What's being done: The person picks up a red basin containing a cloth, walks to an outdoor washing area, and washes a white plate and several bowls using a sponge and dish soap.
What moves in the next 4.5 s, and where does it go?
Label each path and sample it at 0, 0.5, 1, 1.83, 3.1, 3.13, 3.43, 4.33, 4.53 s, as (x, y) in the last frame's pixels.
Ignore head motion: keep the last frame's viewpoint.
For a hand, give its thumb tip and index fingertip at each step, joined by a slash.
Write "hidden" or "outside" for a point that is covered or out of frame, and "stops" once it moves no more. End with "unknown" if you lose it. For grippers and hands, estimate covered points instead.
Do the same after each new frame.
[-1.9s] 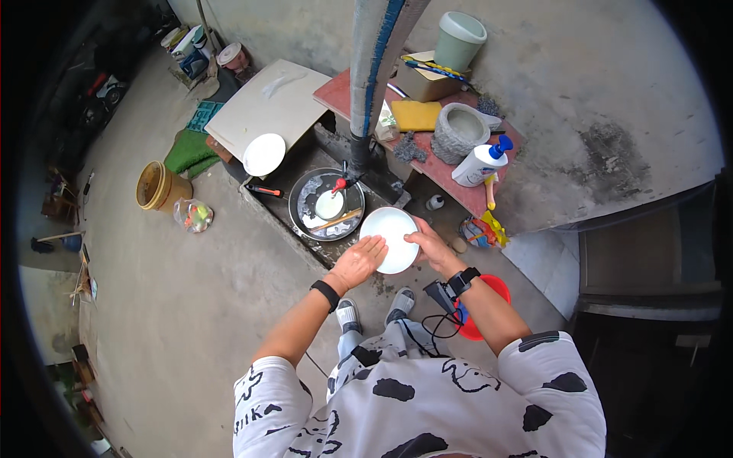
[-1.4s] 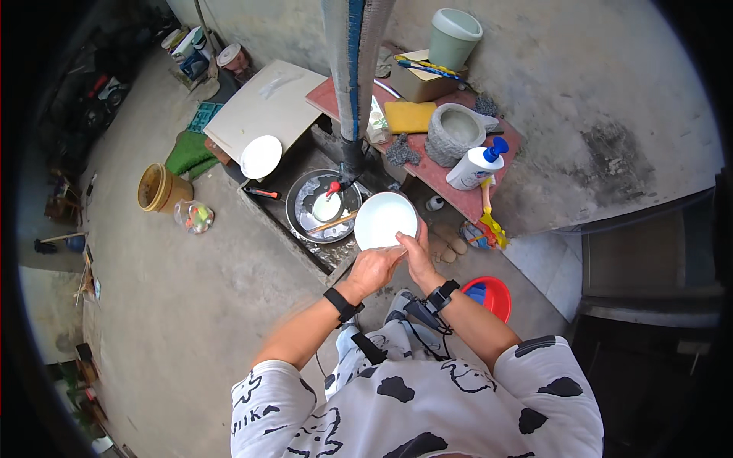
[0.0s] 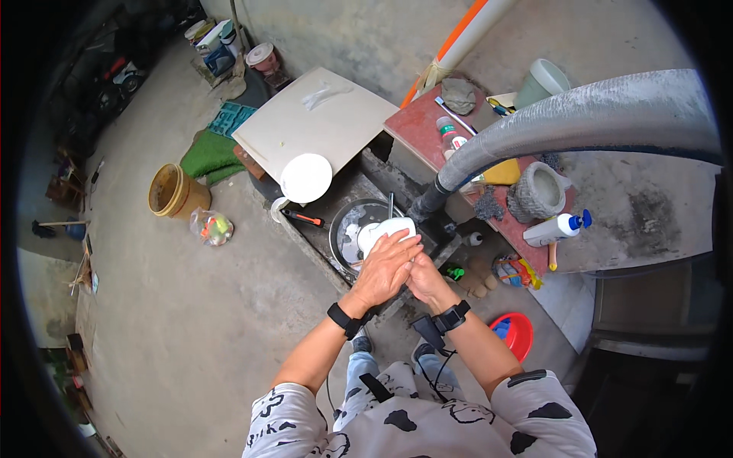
white ceramic bowl: (392, 240) (401, 261) (359, 251) (297, 187) (297, 172) stops
white bowl with leaf pattern: (368, 237) (368, 237) (368, 237) (368, 237) (358, 242) (357, 243) (355, 266) (446, 316) (438, 312)
left hand: (407, 262)/(416, 242) (377, 227)/(402, 231) (329, 251)/(371, 251) (292, 206)/(297, 210) (321, 245)/(328, 249) (326, 245)/(335, 248) (346, 253)/(349, 254) (442, 318)/(440, 306) (436, 316)/(430, 303)
right hand: (396, 261)/(388, 247) (415, 282)/(403, 264) (372, 286)/(366, 276) (369, 271)/(379, 270) (375, 256)/(380, 232) (375, 257)/(380, 234) (373, 276)/(379, 265) (459, 324)/(454, 324) (465, 303)/(468, 300)

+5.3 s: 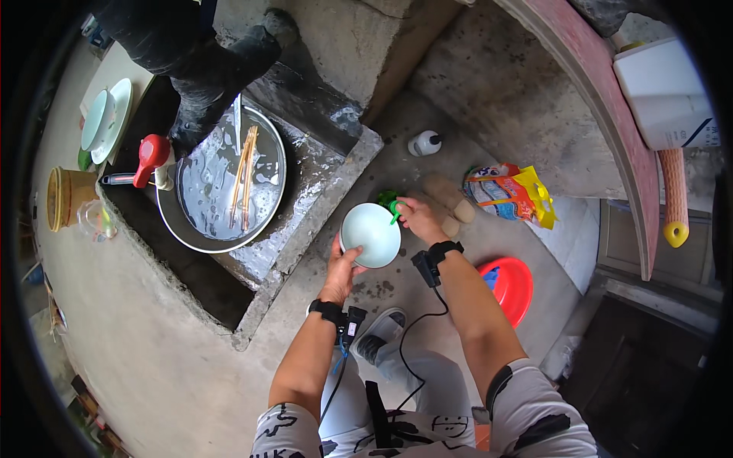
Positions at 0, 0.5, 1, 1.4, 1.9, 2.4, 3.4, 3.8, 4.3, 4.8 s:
white bowl with leaf pattern: (370, 235) (362, 262) (364, 348) (401, 410) (392, 339) (202, 367) (95, 400) (58, 264) hidden (56, 219)
left hand: (360, 248)/(346, 230) (347, 278)/(337, 251) (332, 394)/(315, 352) outside/(416, 443) (383, 456)/(413, 429) outside unknown
right hand: (397, 204)/(397, 199) (398, 224)/(405, 212) (392, 341)/(367, 308) (511, 411)/(444, 325) (496, 441)/(481, 291) outside/(309, 305) unknown

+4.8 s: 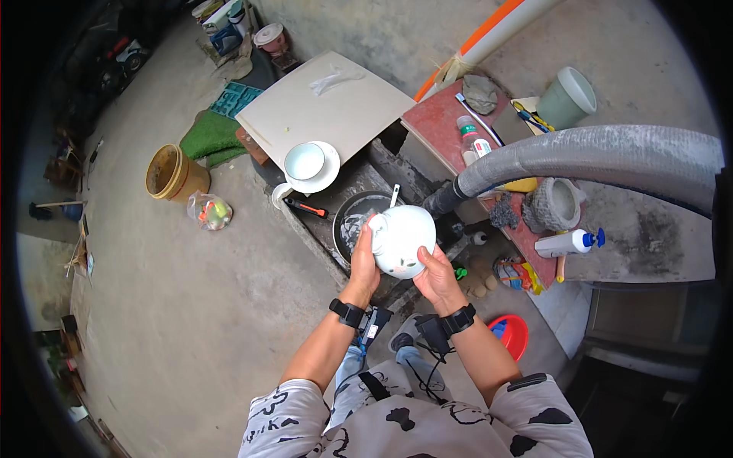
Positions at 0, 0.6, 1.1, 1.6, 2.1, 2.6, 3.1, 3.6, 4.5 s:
white bowl with leaf pattern: (402, 240) (400, 244) (393, 255) (390, 270) (385, 259) (387, 282) (370, 275) (384, 252) (384, 254)
left hand: (364, 225)/(378, 217) (388, 254)/(393, 237) (360, 228)/(384, 224) (353, 242)/(374, 236) (349, 269)/(390, 265) (370, 296)/(366, 269) (358, 291)/(363, 280) (372, 263)/(372, 246) (377, 276)/(386, 264)
right hand: (423, 246)/(412, 230) (412, 257)/(408, 237) (415, 264)/(403, 245) (417, 275)/(401, 260) (390, 299)/(382, 288) (408, 280)/(397, 271) (404, 270)/(395, 251) (409, 240)/(421, 223) (398, 251)/(403, 242)

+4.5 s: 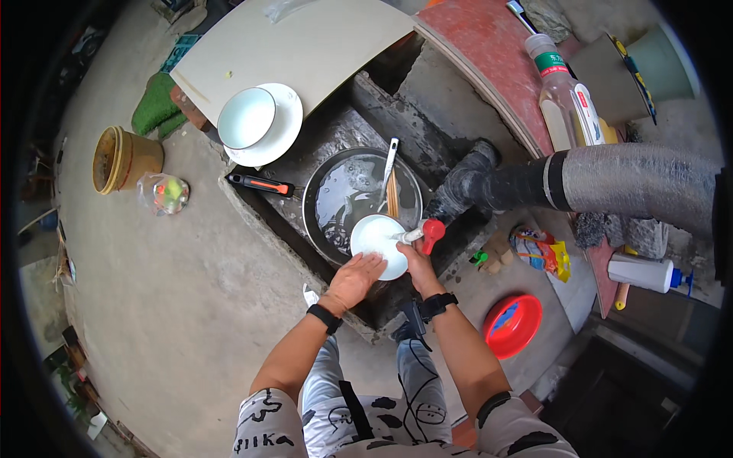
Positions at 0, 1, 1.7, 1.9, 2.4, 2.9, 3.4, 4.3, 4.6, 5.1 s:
white bowl with leaf pattern: (380, 246) (384, 231) (378, 244) (394, 246) (392, 251) (401, 253) (395, 250) (394, 245) (385, 248) (367, 248)
left hand: (372, 278)/(385, 262) (376, 263)/(391, 247) (384, 262)/(390, 251) (386, 272)/(393, 261) (371, 222)/(381, 225) (403, 241)/(411, 226) (388, 231)/(390, 217) (379, 259)/(376, 234) (368, 268)/(359, 237) (354, 264)/(339, 232)
right hand: (402, 243)/(408, 226) (396, 241)/(409, 221) (373, 245)/(365, 226) (388, 221)/(384, 213) (419, 245)/(408, 237) (400, 252)/(398, 236) (407, 262)/(400, 248) (405, 281)/(399, 271) (380, 290)/(375, 273) (387, 282)/(386, 275)

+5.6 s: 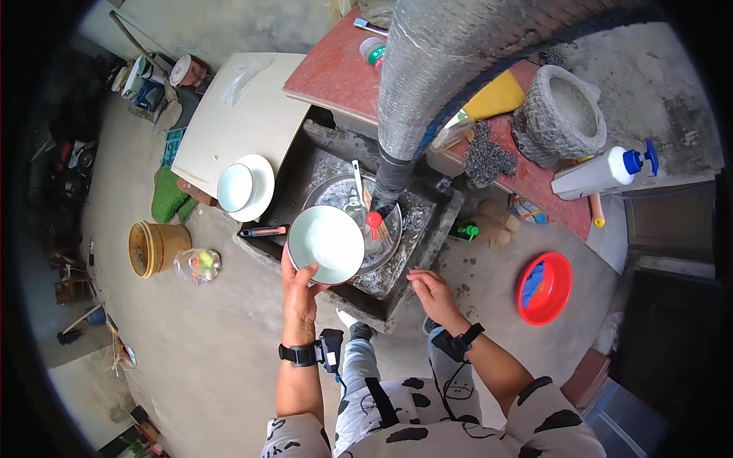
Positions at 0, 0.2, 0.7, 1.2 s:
white bowl with leaf pattern: (325, 244) (330, 232) (331, 234) (369, 241)
left hand: (312, 265)/(295, 238) (328, 256)/(288, 222) (344, 268)/(320, 234) (362, 259)/(356, 245)
right hand: (415, 281)/(412, 279) (422, 280)/(419, 276) (410, 276)/(409, 271) (379, 249)/(377, 244)

